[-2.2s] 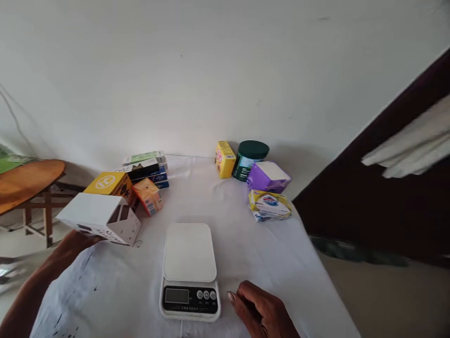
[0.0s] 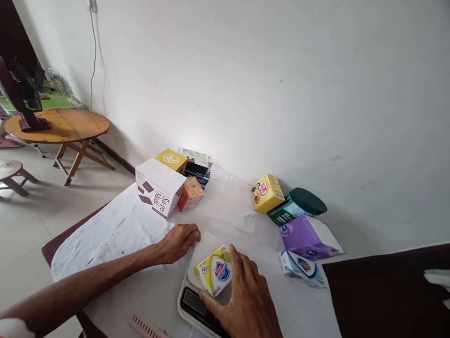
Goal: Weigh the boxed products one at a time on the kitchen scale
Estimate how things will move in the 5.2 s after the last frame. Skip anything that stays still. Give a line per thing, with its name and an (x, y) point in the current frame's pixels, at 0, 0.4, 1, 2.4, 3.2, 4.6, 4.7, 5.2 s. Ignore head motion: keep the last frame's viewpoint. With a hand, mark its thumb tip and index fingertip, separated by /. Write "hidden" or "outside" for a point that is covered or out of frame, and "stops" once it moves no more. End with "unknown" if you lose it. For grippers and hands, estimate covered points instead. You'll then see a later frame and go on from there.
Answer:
yellow and white soap box: (214, 270) (222, 209) (197, 184) stops
white and blue soap box: (303, 269) (303, 269) (303, 269) (303, 269) (255, 260) (204, 170) (199, 171) (197, 170)
left hand: (199, 233)/(198, 245) (199, 227)/(193, 237) (196, 231)/(197, 227) (195, 221)/(190, 208) (194, 228)/(197, 227) (192, 230)/(198, 230) (192, 230)/(198, 230) (195, 228)/(198, 228)
right hand: (211, 287)/(229, 242) (222, 223)/(230, 190) (194, 206)/(203, 169) (293, 224)/(315, 215) (246, 270)/(266, 245) (194, 178)/(209, 158) (191, 178)/(203, 159) (271, 213)/(302, 208)

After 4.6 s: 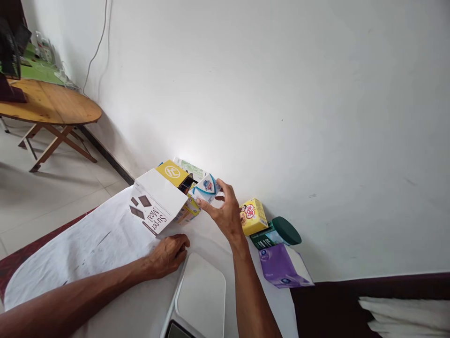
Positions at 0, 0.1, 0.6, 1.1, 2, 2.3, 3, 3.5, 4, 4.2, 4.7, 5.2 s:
white and blue soap box: (206, 190) (199, 189) stops
purple tissue pack: (285, 266) (285, 266) (285, 266) (285, 265) (241, 305) (245, 274) (218, 186) stops
yellow snack box with red logo: (252, 217) (252, 217) (252, 217) (252, 217) (252, 217) (252, 217) (252, 217) (252, 217) (250, 212) (242, 211) (241, 239) (225, 296)
left hand: (183, 250)/(189, 250) (183, 250)/(189, 250) (187, 248)/(189, 248) (173, 266)/(193, 248) (177, 316)/(198, 253) (179, 263)/(192, 255) (182, 261)/(193, 258) (183, 261)/(192, 259) (183, 261)/(193, 258) (182, 263)/(193, 259) (182, 261)/(192, 259) (185, 255)/(191, 257)
right hand: (198, 199)/(214, 179) (193, 197)/(206, 178) (262, 242)/(288, 240) (281, 264)/(299, 277) (236, 325)/(258, 293) (240, 283)/(251, 270) (215, 187)/(220, 186) (238, 206)/(254, 202) (248, 205)/(257, 205) (244, 206)/(252, 207) (248, 248)/(256, 236) (236, 324)/(248, 284)

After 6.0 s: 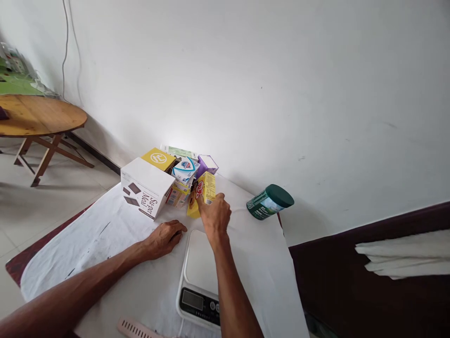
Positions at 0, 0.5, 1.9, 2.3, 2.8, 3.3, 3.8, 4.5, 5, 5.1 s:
green lidded canister: (269, 202) (269, 202) (232, 247) (225, 251) (233, 256) (234, 252) (186, 222) (183, 216) (194, 221) (194, 221)
left hand: (179, 234)/(187, 234) (182, 233)/(188, 233) (183, 235)/(189, 234) (182, 236)/(188, 234) (228, 311)/(208, 218) (235, 283)/(222, 225) (193, 239)/(172, 208) (194, 231)/(169, 204) (195, 241)/(178, 208) (197, 232)/(178, 198)
right hand: (201, 195)/(211, 197) (238, 206)/(259, 202) (218, 265)/(227, 253) (220, 277)/(234, 240) (261, 254)/(245, 250) (257, 254)/(241, 252) stops

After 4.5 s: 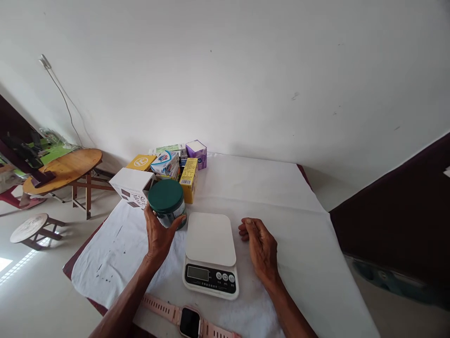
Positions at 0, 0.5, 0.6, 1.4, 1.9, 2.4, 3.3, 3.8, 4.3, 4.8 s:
green lidded canister: (167, 204) (168, 204) (168, 204) (196, 214) (207, 219) (205, 217) (263, 164) stops
left hand: (182, 214)/(154, 198) (175, 220)/(148, 197) (178, 213)/(149, 189) (208, 227)/(174, 188) (209, 234)/(173, 190) (216, 234)/(195, 191) (279, 167)/(258, 147) (241, 201)/(238, 178) (197, 195)/(182, 182) (192, 191)/(182, 185)
right hand: (247, 218)/(242, 226) (248, 218)/(241, 224) (249, 217)/(241, 224) (249, 217)/(242, 226) (251, 217)/(242, 225) (262, 230)/(252, 235) (265, 246)/(258, 253) (228, 288)/(237, 299) (179, 318)/(182, 306) (189, 309)/(189, 323)

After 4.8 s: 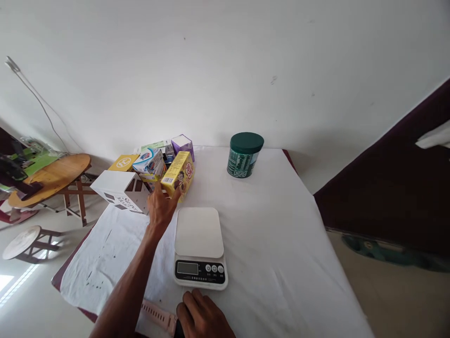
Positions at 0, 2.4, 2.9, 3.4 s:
white and blue soap box: (148, 162) (148, 162) (149, 158) (190, 191)
yellow snack box with red logo: (179, 175) (228, 148) stops
left hand: (177, 188)/(167, 183) (190, 171)/(184, 152) (155, 164)/(141, 158) (187, 200)/(182, 181)

